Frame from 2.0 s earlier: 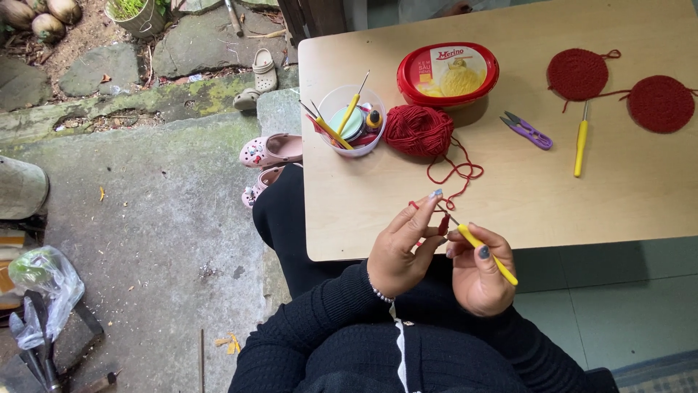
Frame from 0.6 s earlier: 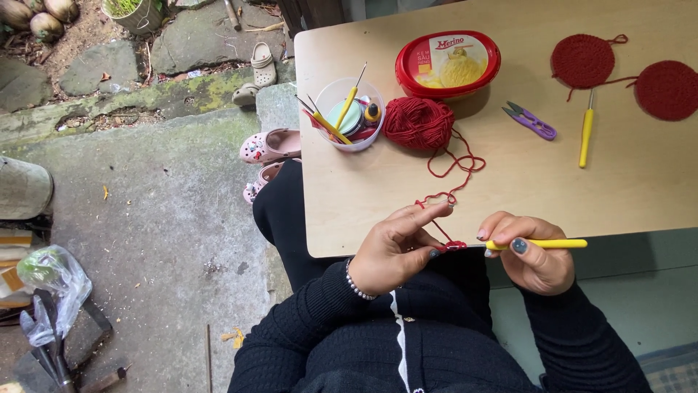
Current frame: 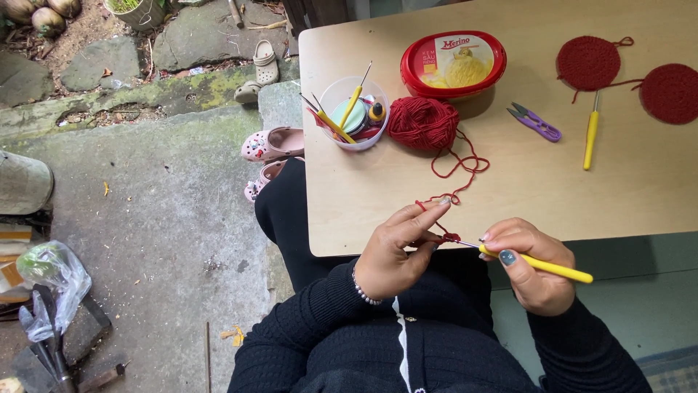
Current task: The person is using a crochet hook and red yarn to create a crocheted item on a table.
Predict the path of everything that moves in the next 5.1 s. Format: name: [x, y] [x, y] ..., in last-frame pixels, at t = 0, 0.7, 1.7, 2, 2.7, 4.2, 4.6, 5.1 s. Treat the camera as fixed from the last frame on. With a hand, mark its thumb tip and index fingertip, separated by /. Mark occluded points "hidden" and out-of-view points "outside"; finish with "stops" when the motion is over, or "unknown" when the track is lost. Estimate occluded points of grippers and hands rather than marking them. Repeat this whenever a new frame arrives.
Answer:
yellow-handled crochet hook: [523, 260] [471, 280] [511, 276] [493, 244] [488, 236] stops
small red crochet piece: [450, 237] [443, 243] [440, 244] [438, 232] [436, 222] stops
left hand: [437, 237]/[449, 204] [431, 244]/[432, 194] [420, 232]/[437, 199] [433, 243]/[442, 205] [441, 235]/[440, 194] [439, 229]/[437, 190] [446, 235]/[446, 197] [432, 226]/[433, 190]
right hand: [503, 252]/[488, 249] [458, 279]/[452, 262] [498, 274]/[481, 266] [498, 240]/[480, 232] [491, 230]/[475, 219] stops

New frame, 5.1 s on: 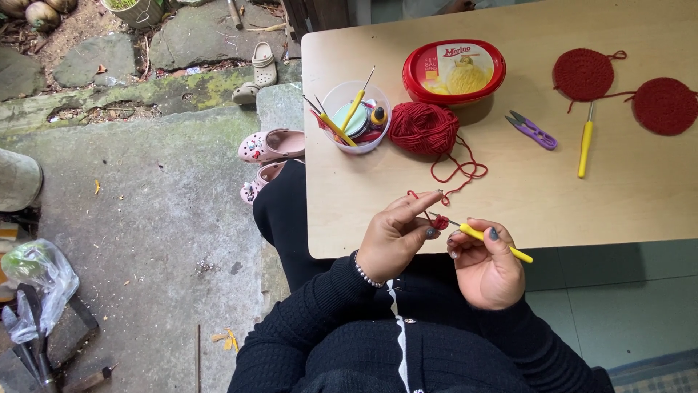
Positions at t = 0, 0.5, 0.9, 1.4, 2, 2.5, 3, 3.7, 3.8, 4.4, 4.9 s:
yellow-handled crochet hook: [487, 239] [489, 244] [489, 244] [499, 244] [521, 256] [526, 260] [487, 239] [490, 244] [492, 243] [483, 247] [507, 251]
small red crochet piece: [440, 223] [440, 224] [445, 218] [447, 230] [445, 233] [444, 245] [442, 232] [444, 230] [445, 230] [445, 219] [444, 228]
left hand: [434, 229]/[437, 193] [433, 230]/[437, 189] [439, 224]/[448, 200] [437, 235]/[436, 194] [428, 243]/[447, 209] [423, 244]/[449, 209] [438, 247]/[448, 201] [443, 235]/[442, 191] [442, 235]/[446, 194] [445, 225]/[443, 195] [441, 234]/[436, 191]
right hand: [490, 233]/[473, 220] [489, 241]/[472, 222] [489, 240]/[477, 221] [503, 246]/[486, 225] [517, 262]/[500, 242] [526, 266]/[505, 253] [495, 238]/[475, 224] [493, 241]/[474, 225] [496, 240]/[477, 225] [483, 245]/[475, 227] [503, 254]/[490, 238]

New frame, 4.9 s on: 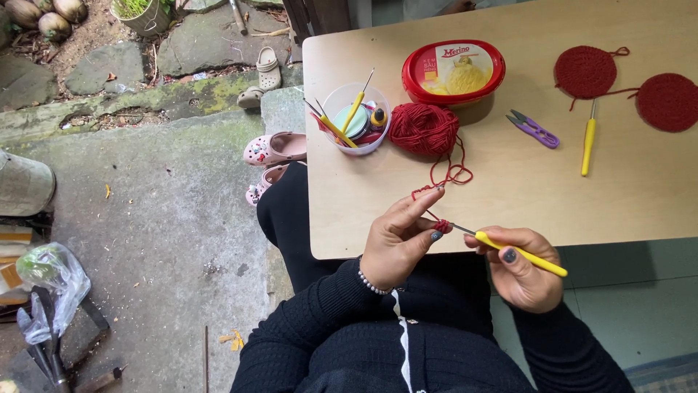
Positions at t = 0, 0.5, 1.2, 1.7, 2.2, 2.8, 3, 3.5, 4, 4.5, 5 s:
yellow-handled crochet hook: [507, 249] [529, 262] [491, 241] [490, 227] [479, 226] [474, 227] [473, 227] [468, 226] [468, 224] [476, 251] [480, 240]
small red crochet piece: [443, 227] [447, 238] [451, 240] [459, 218] [444, 224] [438, 227] [441, 225] [438, 221] [436, 220] [436, 242] [437, 230]
left hand: [441, 232]/[434, 190] [435, 243]/[449, 202] [446, 247]/[446, 193] [440, 238]/[446, 197] [439, 237]/[446, 195] [438, 233]/[432, 179] [441, 238]/[444, 185] [435, 228]/[436, 187] [429, 228]/[434, 194] [432, 234]/[431, 207] [435, 234]/[434, 199]
right hand: [503, 252]/[490, 236] [517, 270]/[501, 256] [500, 243]/[483, 231] [502, 227]/[484, 213] [490, 220]/[466, 211] [484, 225]/[462, 212] [482, 229]/[468, 211] [482, 226]/[466, 212] [481, 224]/[466, 210] [482, 249]/[461, 245] [485, 239]/[463, 223]

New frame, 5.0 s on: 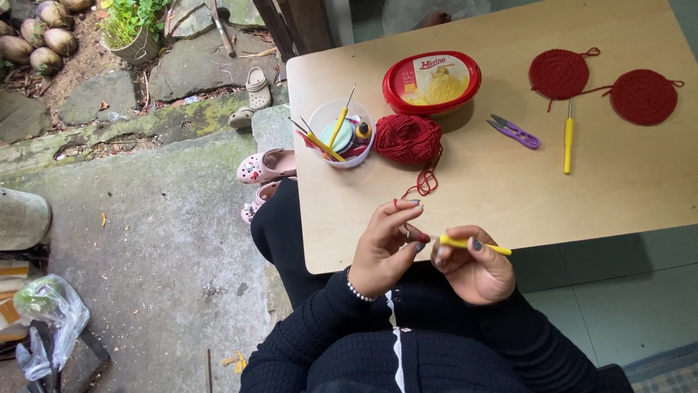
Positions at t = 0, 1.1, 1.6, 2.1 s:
yellow-handled crochet hook: [467, 245] [480, 213] [481, 222] [481, 224]
small red crochet piece: [422, 238] [445, 216] stops
left hand: [421, 242]/[417, 208] [439, 224]/[439, 223] [441, 225]/[441, 224] [432, 221]/[441, 210]
right hand: [471, 243]/[449, 229] [464, 234]/[448, 224] [461, 236]/[457, 219] [464, 230]/[461, 211]

